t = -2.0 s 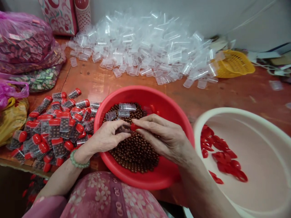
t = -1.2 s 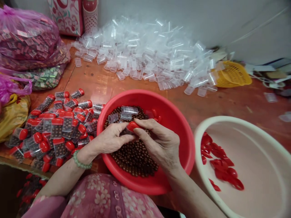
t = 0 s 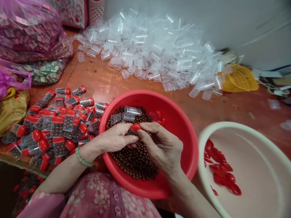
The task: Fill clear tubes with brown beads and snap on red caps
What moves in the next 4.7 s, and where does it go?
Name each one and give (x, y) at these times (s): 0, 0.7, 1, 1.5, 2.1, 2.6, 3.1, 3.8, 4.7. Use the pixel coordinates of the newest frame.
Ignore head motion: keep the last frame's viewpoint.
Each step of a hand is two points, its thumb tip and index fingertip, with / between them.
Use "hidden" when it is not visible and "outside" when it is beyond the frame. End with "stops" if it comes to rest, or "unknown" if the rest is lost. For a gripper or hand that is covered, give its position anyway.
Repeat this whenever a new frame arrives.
clear plastic tube: (131, 133) (130, 133) (127, 138) (128, 142) hidden hidden hidden hidden hidden
red cap: (136, 128) (133, 127) (133, 127) (129, 132) hidden hidden hidden hidden hidden
clear plastic tube: (116, 118) (116, 118) (116, 118) (116, 118) (116, 118) (116, 118) (121, 119) hidden (134, 139)
left hand: (142, 139)/(144, 138) (148, 141)/(143, 138) (138, 121)/(143, 132) (126, 124)/(130, 134) (17, 117)/(32, 119) (82, 119)/(84, 111) (111, 121)/(118, 118) (113, 121)/(118, 119) (143, 147)/(147, 135)
right hand: (139, 131)/(139, 128) (123, 140)/(132, 122) (120, 139)/(129, 120) (120, 144)/(125, 126) (120, 140)/(116, 128) (129, 121)/(129, 121) (121, 125)/(122, 119) (126, 153)/(117, 149) (142, 147)/(138, 144)

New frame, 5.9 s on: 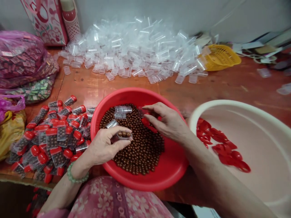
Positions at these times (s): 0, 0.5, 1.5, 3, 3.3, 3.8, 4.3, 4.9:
clear plastic tube: (122, 136) (113, 130) (117, 132) (124, 135) (121, 134) (121, 134) (119, 131) (116, 131)
red cap: (146, 122) (137, 127) (126, 136) (130, 127) (122, 128) (120, 129) (117, 126) (115, 126)
left hand: (129, 138)/(132, 133) (130, 136)/(124, 131) (126, 138)/(123, 133) (131, 143)/(130, 138) (131, 142)/(130, 139) (133, 144)/(130, 140) (131, 136)/(136, 127) (126, 136)/(126, 138)
right hand: (145, 115)/(141, 111) (142, 126)/(143, 120) (126, 141)/(119, 129) (130, 130)/(127, 124) (124, 132)/(122, 127) (122, 133)/(122, 130) (119, 128)/(121, 126) (115, 140)/(115, 124)

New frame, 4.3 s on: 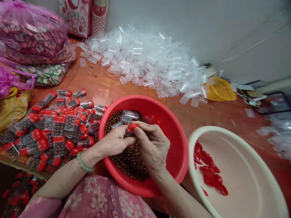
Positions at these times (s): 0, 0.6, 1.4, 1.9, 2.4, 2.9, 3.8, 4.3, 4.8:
clear plastic tube: (130, 133) (127, 131) (124, 137) hidden hidden hidden hidden hidden hidden
clear plastic tube: (132, 115) (132, 115) (132, 115) (132, 115) (130, 112) (130, 118) (144, 136) (139, 139) (134, 142)
left hand: (146, 139)/(149, 132) (144, 138)/(139, 141) (128, 117)/(137, 135) (120, 137)/(125, 137) (54, 122)/(63, 116) (126, 122)/(129, 121) (122, 134)/(125, 130) (124, 119)/(124, 120) (127, 120)/(130, 118)
right hand: (135, 129)/(137, 127) (127, 140)/(132, 125) (119, 141)/(127, 122) (124, 151)/(122, 142) (136, 117)/(134, 111) (133, 119)/(131, 118) (140, 142)/(136, 136) (138, 132)/(136, 134) (125, 153)/(119, 154)

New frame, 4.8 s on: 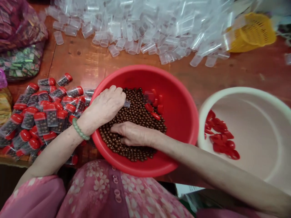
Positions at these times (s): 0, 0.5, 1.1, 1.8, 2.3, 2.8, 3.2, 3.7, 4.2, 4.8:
clear plastic tube: (129, 126) (124, 131) (130, 125) (133, 124) (127, 124) (122, 125) (118, 122) (114, 121) (111, 123) (111, 127)
red cap: hidden hidden hidden hidden (152, 105) (140, 112) (138, 116) (130, 100) (115, 103) (113, 114)
left hand: (118, 103)/(122, 100) (118, 100)/(119, 100) (140, 132)/(141, 115) (141, 128)/(143, 125) (139, 131)/(138, 126) (132, 131)/(133, 128) (130, 126)/(129, 122) (120, 136)/(126, 114) (113, 135)/(127, 119) (125, 137)/(125, 126)
right hand: (122, 138)/(116, 140) (121, 142)/(116, 132) (133, 132)/(124, 127) (151, 107)/(144, 105) (154, 104)/(145, 96) (138, 116)/(137, 106) (140, 120)/(138, 113) (133, 103)/(131, 95) (119, 107)/(117, 101) (117, 116)/(114, 112)

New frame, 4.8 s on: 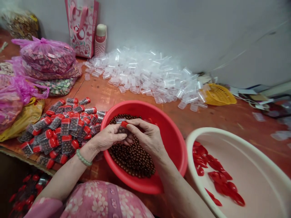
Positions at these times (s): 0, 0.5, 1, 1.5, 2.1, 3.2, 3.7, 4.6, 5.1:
clear plastic tube: (123, 130) (124, 130) (125, 128) (125, 130) (125, 131) (121, 131) (119, 133) (118, 133) (119, 135)
red cap: (124, 124) (126, 125) (137, 128) (136, 129) (129, 127) (124, 129) (124, 127) (121, 124) (121, 127)
left hand: (131, 137)/(131, 134) (137, 137)/(137, 131) (132, 133)/(134, 130) (136, 135)/(137, 131) (134, 139)/(135, 136) (134, 136)/(133, 137) (124, 117)/(129, 129) (119, 111)/(125, 133) (121, 115)/(129, 128)
right hand: (127, 125)/(125, 123) (129, 127)/(128, 124) (138, 132)/(135, 127) (137, 133)/(139, 122) (133, 131)/(134, 129) (126, 137)/(126, 134) (129, 133)/(129, 123) (113, 137)/(115, 119) (116, 138)/(116, 120)

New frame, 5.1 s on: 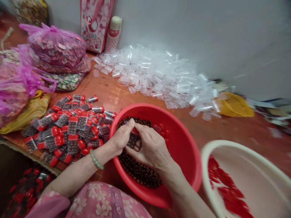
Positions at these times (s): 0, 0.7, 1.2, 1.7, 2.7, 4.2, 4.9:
clear plastic tube: (132, 124) (132, 124) (132, 124) (141, 125) hidden (144, 140) (144, 139)
left hand: (136, 118)/(143, 133) (124, 137)/(135, 132) (75, 111)/(71, 105) (129, 134)/(131, 128) (134, 138)/(135, 138) (148, 145)/(152, 143) (145, 144)/(148, 142)
right hand: (128, 142)/(131, 124) (124, 155)/(122, 146) (136, 128)/(133, 121) (139, 128)/(135, 124) (134, 154)/(127, 151) (166, 132)/(157, 127) (142, 135)/(136, 130)

